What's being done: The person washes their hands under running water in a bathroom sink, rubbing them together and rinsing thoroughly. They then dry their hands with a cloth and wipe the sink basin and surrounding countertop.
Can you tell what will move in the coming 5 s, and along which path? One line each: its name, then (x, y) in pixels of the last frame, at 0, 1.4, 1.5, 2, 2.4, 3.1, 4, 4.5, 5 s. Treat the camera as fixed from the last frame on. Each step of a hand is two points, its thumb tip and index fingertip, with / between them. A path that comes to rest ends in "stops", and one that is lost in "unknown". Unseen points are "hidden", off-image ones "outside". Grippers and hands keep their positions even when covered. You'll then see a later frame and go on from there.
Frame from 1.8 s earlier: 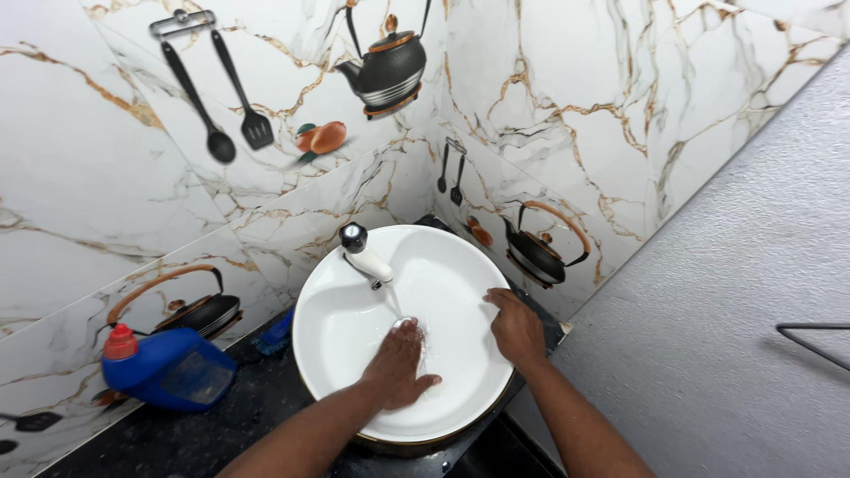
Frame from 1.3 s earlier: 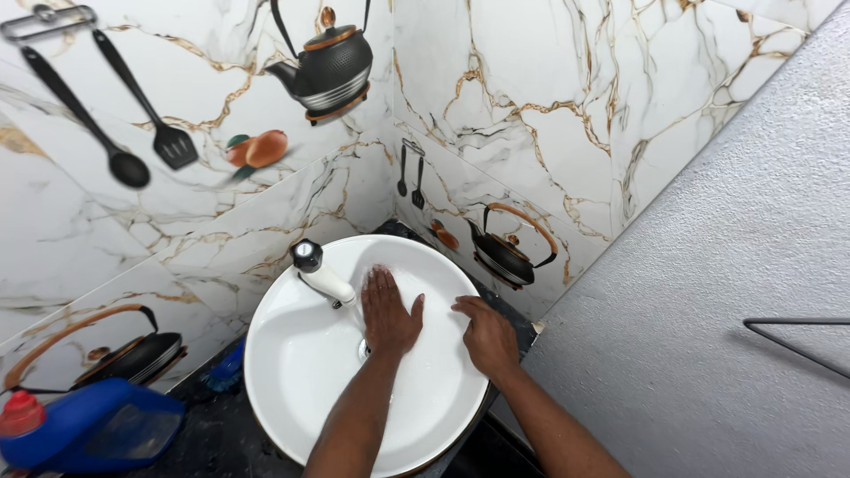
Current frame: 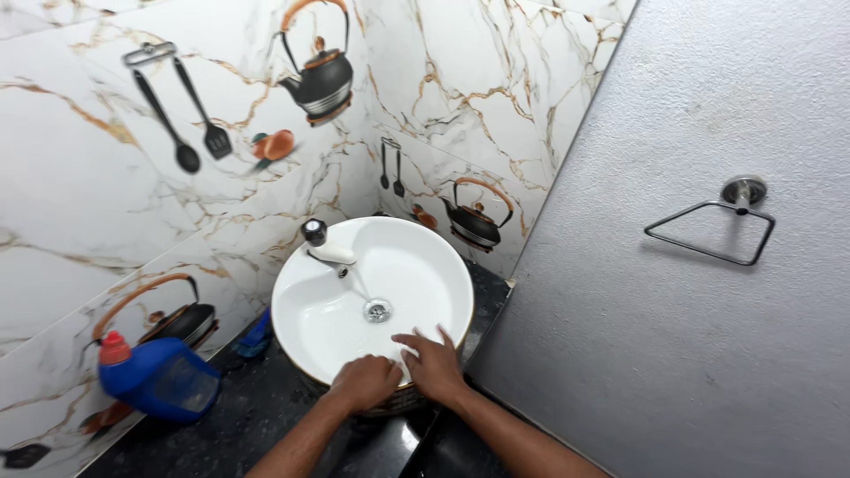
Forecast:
left hand: (401, 368)/(391, 378) (380, 338)/(364, 333) (382, 321)/(367, 310) (335, 274)/(310, 244) (339, 278)/(311, 250) (343, 275)/(313, 248) (344, 271)/(313, 244) (340, 272)/(310, 242) (325, 283)/(310, 251)
right hand: (406, 354)/(396, 343) (388, 259)/(376, 264) (406, 261)/(388, 264) (366, 184)/(371, 184) (362, 144)/(382, 159) (374, 166)/(388, 178) (359, 171)/(361, 203) (374, 200)/(366, 214) (369, 286)/(359, 290)

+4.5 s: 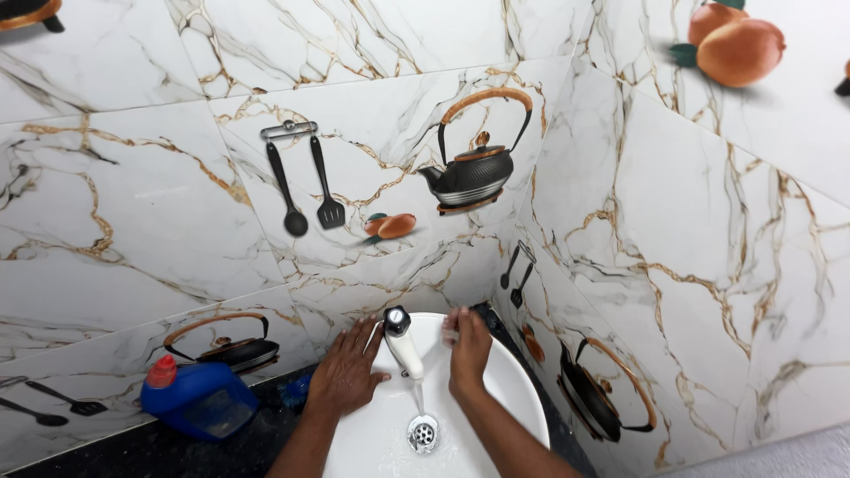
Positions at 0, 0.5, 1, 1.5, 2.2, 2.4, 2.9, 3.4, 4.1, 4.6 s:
left hand: (389, 373)/(377, 324) (370, 375)/(372, 332) (374, 373)/(374, 330) (370, 373)/(372, 328) (378, 372)/(378, 327) stops
right hand: (463, 310)/(448, 319) (422, 384)/(409, 384) (441, 344)/(443, 346) (464, 240)/(454, 279) (484, 226)/(505, 240) (462, 224)/(492, 231) (490, 264)/(489, 280) (429, 183)/(471, 157) (395, 172)/(434, 125) (331, 148)/(372, 92)

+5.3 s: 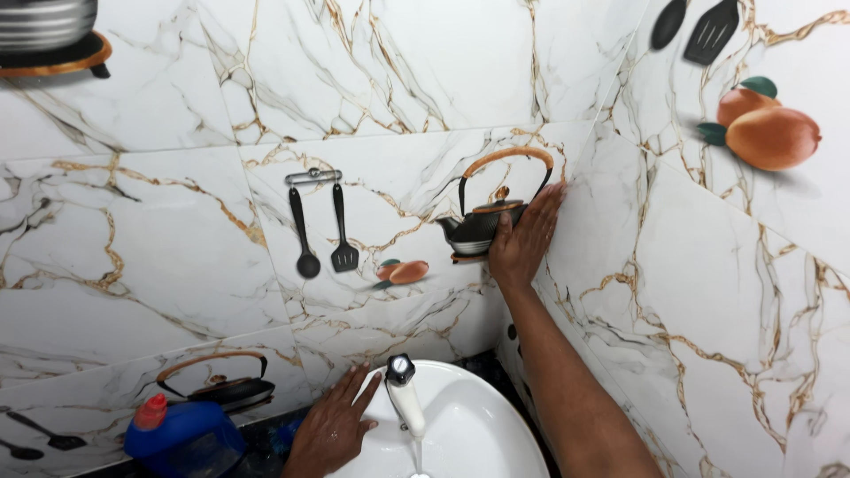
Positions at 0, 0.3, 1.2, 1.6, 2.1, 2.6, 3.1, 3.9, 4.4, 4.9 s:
left hand: (376, 423)/(375, 372) (374, 422)/(375, 371) (375, 425)/(375, 375) (378, 422)/(376, 374) (381, 427)/(381, 375) (376, 422)/(375, 372) (415, 462)/(405, 439) (366, 403)/(364, 390) (348, 384)/(361, 391) (363, 339)/(382, 343)
right hand: (509, 210)/(553, 186) (466, 329)/(474, 324) (448, 442)/(436, 436) (452, 346)/(442, 352) (396, 353)/(388, 359) (444, 404)/(437, 406) (404, 469)/(405, 464) (403, 428)/(404, 405) (389, 425)/(397, 387) (384, 427)/(394, 389)

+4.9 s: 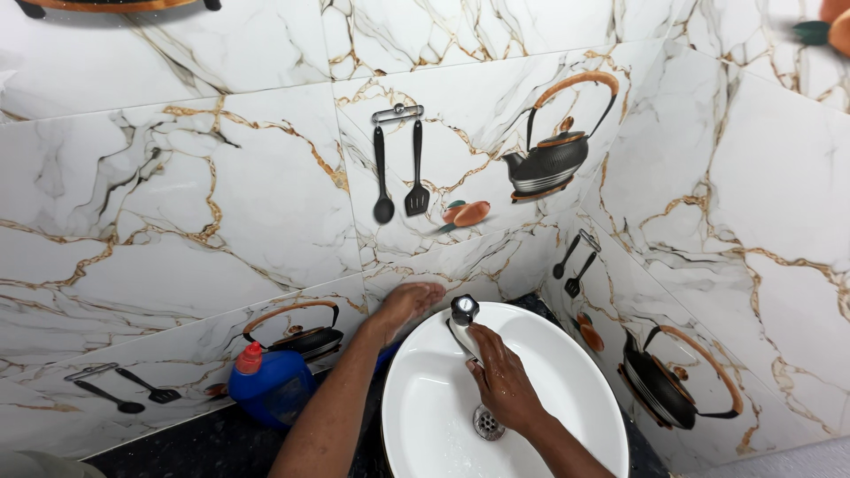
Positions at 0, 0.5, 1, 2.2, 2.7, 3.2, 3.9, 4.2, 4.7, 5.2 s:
small blue scrubber: (386, 357) (386, 357) (386, 357) (386, 357) (386, 357) (386, 357) (386, 357) (386, 357) (386, 357) (373, 375)
left hand: (425, 287)/(441, 290) (406, 311)/(419, 331) (475, 371)/(490, 385) (472, 360)/(488, 353) (445, 350)/(462, 355) (473, 363)/(477, 371) (424, 323)/(451, 308) (417, 335)/(443, 321) (437, 282)/(468, 264) (394, 349)/(420, 332)
right hand: (469, 362)/(471, 328) (504, 358)/(486, 355) (491, 384)/(476, 387) (483, 363)/(476, 338) (499, 354)/(489, 349) (510, 355)/(503, 352) (475, 343)/(482, 326) stops

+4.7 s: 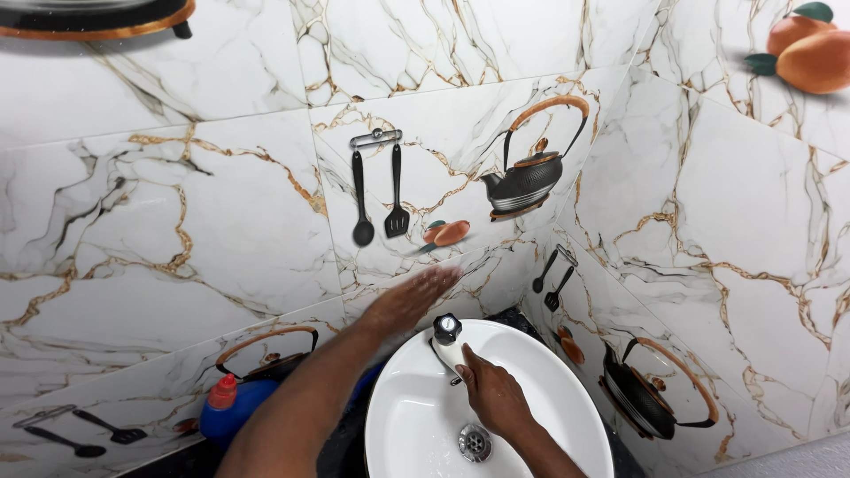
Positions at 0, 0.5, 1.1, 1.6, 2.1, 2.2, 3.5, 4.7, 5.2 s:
small blue scrubber: (368, 380) (357, 400) (349, 417) (342, 434) (342, 434) (342, 434) hidden hidden hidden
left hand: (420, 304)/(452, 285) (378, 371)/(404, 353) (358, 377)/(356, 382) (478, 398)/(479, 391) (490, 449)/(488, 420) (487, 444)/(489, 429) (537, 433)/(530, 412) (616, 395)/(586, 394) (804, 273)/(728, 233)
right hand: (459, 364)/(468, 348) (460, 368)/(468, 350) (480, 367)/(470, 359) (479, 416)/(470, 401) (481, 402)/(469, 396) (480, 397)/(471, 403) (629, 442)/(618, 424) outside outside

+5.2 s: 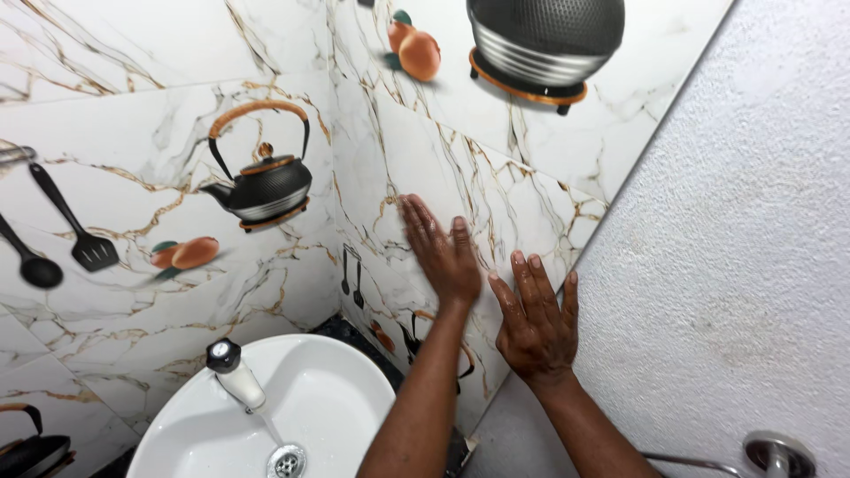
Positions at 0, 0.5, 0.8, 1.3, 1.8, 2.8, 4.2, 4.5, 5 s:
left hand: (453, 223)/(407, 204) (437, 288)/(404, 283) (384, 226)/(355, 216) (351, 272)/(337, 280) (365, 315)/(368, 336) (434, 290)/(432, 266) (269, 281)/(277, 262) (277, 289)/(287, 273) (307, 313)/(312, 298)
right hand: (517, 298)/(494, 273) (511, 295)/(491, 269) (505, 289)/(490, 269) (498, 292)/(486, 271) (497, 286)/(485, 266) (496, 328)/(483, 293) (331, 172)/(322, 120) (334, 228)/(322, 188) (395, 332)/(370, 304)

